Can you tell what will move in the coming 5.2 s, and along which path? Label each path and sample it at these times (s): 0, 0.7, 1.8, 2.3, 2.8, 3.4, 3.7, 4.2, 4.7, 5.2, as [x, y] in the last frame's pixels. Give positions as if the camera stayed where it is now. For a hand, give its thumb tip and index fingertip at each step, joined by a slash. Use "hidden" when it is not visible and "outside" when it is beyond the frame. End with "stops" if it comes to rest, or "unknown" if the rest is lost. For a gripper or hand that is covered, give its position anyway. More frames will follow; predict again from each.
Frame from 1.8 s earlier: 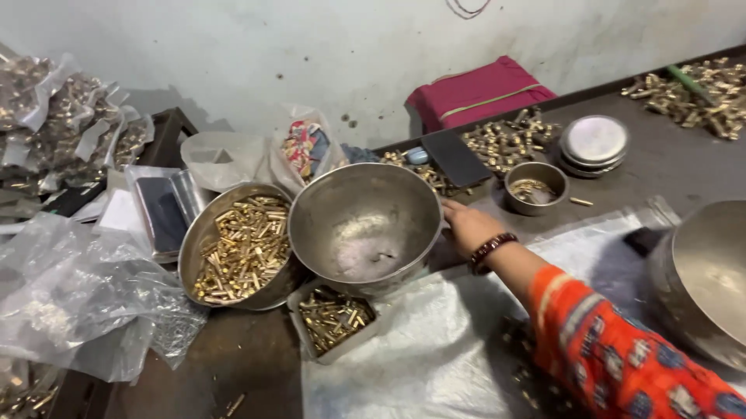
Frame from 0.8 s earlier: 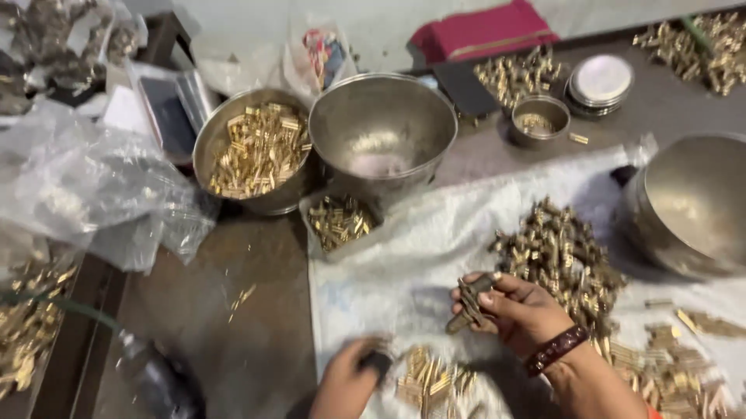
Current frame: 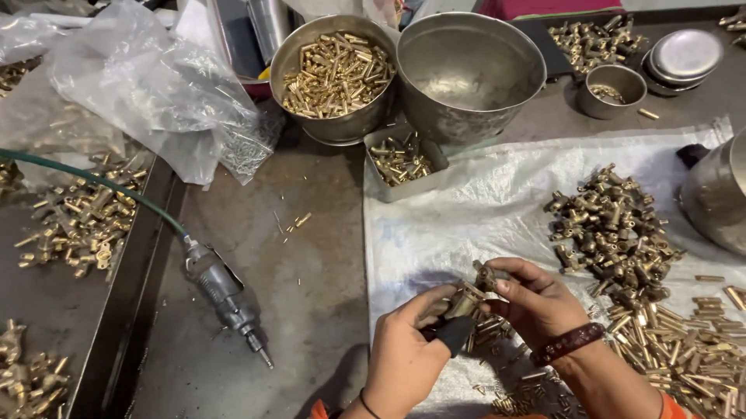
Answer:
flanged brass valve fitting: [483, 284] [482, 301] hidden hidden hidden [499, 353] [534, 361] [517, 352] [497, 335] [482, 320]
left hand: [457, 329]/[455, 290] [466, 326]/[469, 296] [519, 176]/[517, 176] [513, 242]/[522, 238] [474, 339]/[483, 325] [464, 323]/[514, 339] [542, 387]/[559, 351] [529, 371]/[542, 345] [478, 326]/[493, 319] [489, 339]/[500, 317]
right hand: [500, 284]/[491, 268] [497, 317]/[497, 295] unknown

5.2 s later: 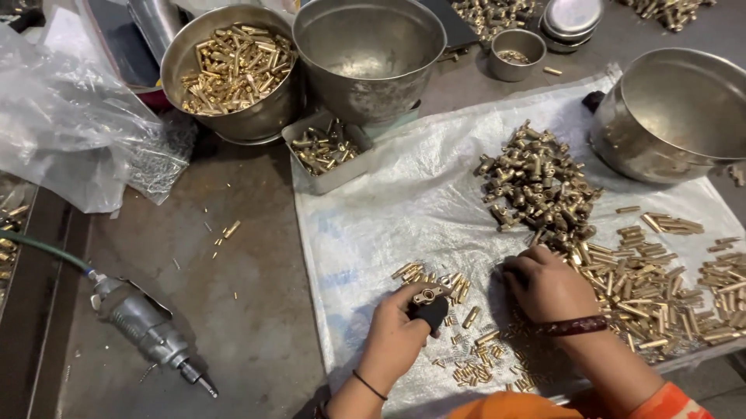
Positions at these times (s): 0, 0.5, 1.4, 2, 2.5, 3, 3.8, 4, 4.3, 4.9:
flanged brass valve fitting: [427, 297] [452, 310] [450, 311] [449, 312] [455, 316] [420, 301] [415, 311] [420, 317] [425, 322] [380, 318]
left hand: [436, 314]/[444, 289] [454, 331]/[458, 303] [431, 307]/[444, 282] [443, 339]/[452, 304] [458, 343]/[473, 322] [411, 280]/[430, 291] [409, 281]/[427, 312] [409, 291]/[425, 307] [417, 293]/[430, 309] [181, 318]/[118, 320]
right hand: [508, 274]/[509, 265] [515, 263]/[522, 249] [493, 330]/[471, 309] [482, 298]/[470, 290] [475, 307]/[467, 298] [457, 318]/[447, 304] [454, 316]/[447, 298] [444, 313]/[438, 297] [441, 322]/[440, 305] [475, 313]/[472, 300]

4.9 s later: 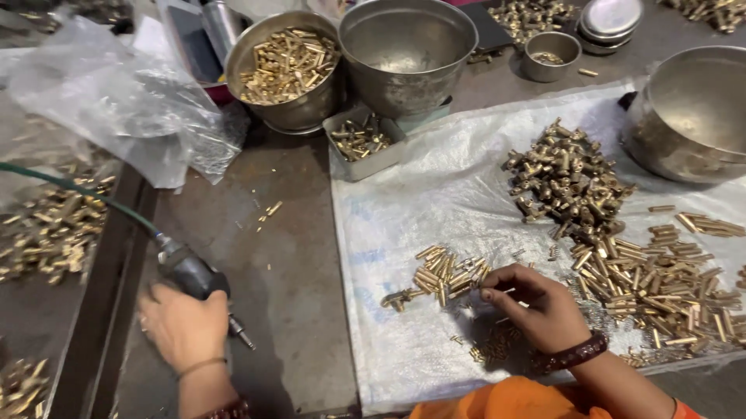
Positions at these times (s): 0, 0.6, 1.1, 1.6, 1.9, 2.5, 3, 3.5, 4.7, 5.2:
grey pneumatic screwdriver with green hose: [196, 283] [431, 270] [693, 320] [607, 362] [597, 368] [542, 412] [516, 405] [499, 411] [425, 282] [409, 307]
flanged brass valve fitting: [400, 299] hidden hidden [412, 324] [409, 330] [418, 350] [416, 356] [406, 360] hidden [452, 322]
left hand: [225, 287]/[175, 284] [391, 310]/[390, 241] [404, 314]/[412, 290] [409, 288]/[440, 312] [399, 285]/[436, 317] [425, 303]/[454, 325] [430, 310]/[455, 338] [415, 310]/[449, 337] [422, 307]/[446, 332] [429, 343]/[442, 306]
right hand: [489, 298]/[487, 287] [501, 327]/[463, 265] [671, 363]/[693, 247] [562, 373]/[578, 292] [557, 384]/[556, 307] [592, 417]/[560, 396] outside outside [446, 354]/[448, 337] [475, 302]/[477, 333]

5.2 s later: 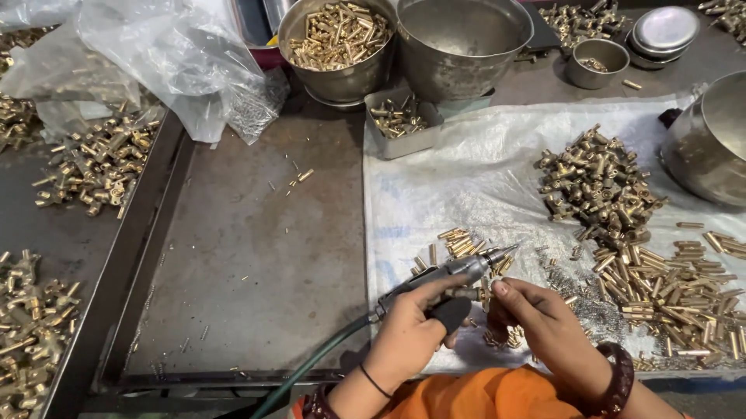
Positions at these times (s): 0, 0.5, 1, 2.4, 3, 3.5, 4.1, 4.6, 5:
grey pneumatic screwdriver with green hose: [437, 279] [437, 279] [437, 279] [426, 301] [398, 277] [217, 101] [287, 153] stops
flanged brass valve fitting: [480, 298] [480, 303] [476, 295] [202, 206] stops
left hand: [452, 317]/[470, 284] [455, 308]/[475, 291] [454, 319]/[473, 278] [341, 322]/[341, 304] [322, 222]/[335, 205] [157, 52]/[153, 32] [105, 163]/[93, 141] [152, 180]/[155, 172] [378, 293]/[382, 280]
right hand: [501, 285]/[498, 315] [499, 302]/[498, 316] [502, 284]/[497, 314] [478, 309]/[480, 275] [466, 330]/[465, 285] [496, 310]/[495, 297] [502, 299]/[499, 293] [492, 291]/[492, 284] [413, 293]/[410, 292]

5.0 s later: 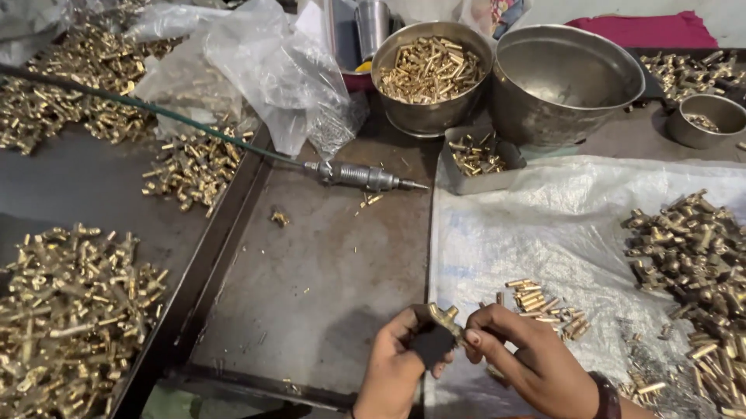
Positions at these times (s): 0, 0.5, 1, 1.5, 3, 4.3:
flanged brass valve fitting: [280, 218] [280, 218] [280, 218] [280, 218] [493, 335] [471, 343]
brass valve body with stem: [445, 321] [467, 345] [462, 340] [339, 304] [467, 332] [445, 342]
left hand: [434, 332]/[440, 318] [464, 358]/[463, 327] [462, 351]/[471, 325] [328, 272]/[342, 267] [466, 347]/[470, 309] [448, 339]/[460, 329]
right hand: [474, 340]/[470, 338] [502, 337]/[501, 366] [498, 339]/[498, 362] [490, 331]/[489, 360] [504, 339]/[497, 370] [483, 350]/[484, 349]

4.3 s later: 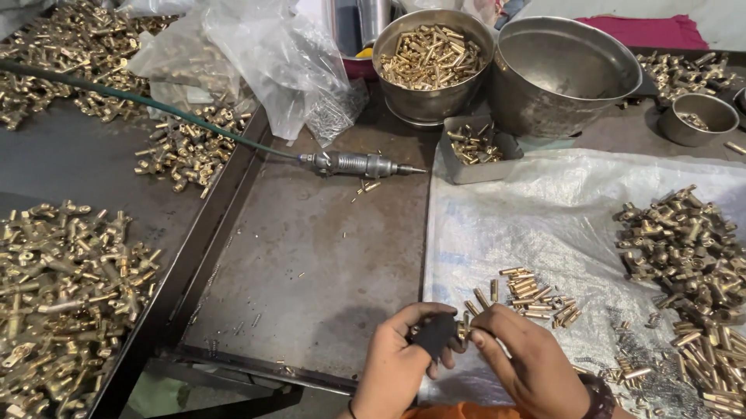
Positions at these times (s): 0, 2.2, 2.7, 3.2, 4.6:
brass valve body with stem: hidden hidden hidden [106, 166] [444, 323]
left hand: [441, 326]/[454, 317] [210, 133]/[218, 114] [199, 128]/[204, 115] [87, 169]/[101, 172] [439, 335]/[446, 308]

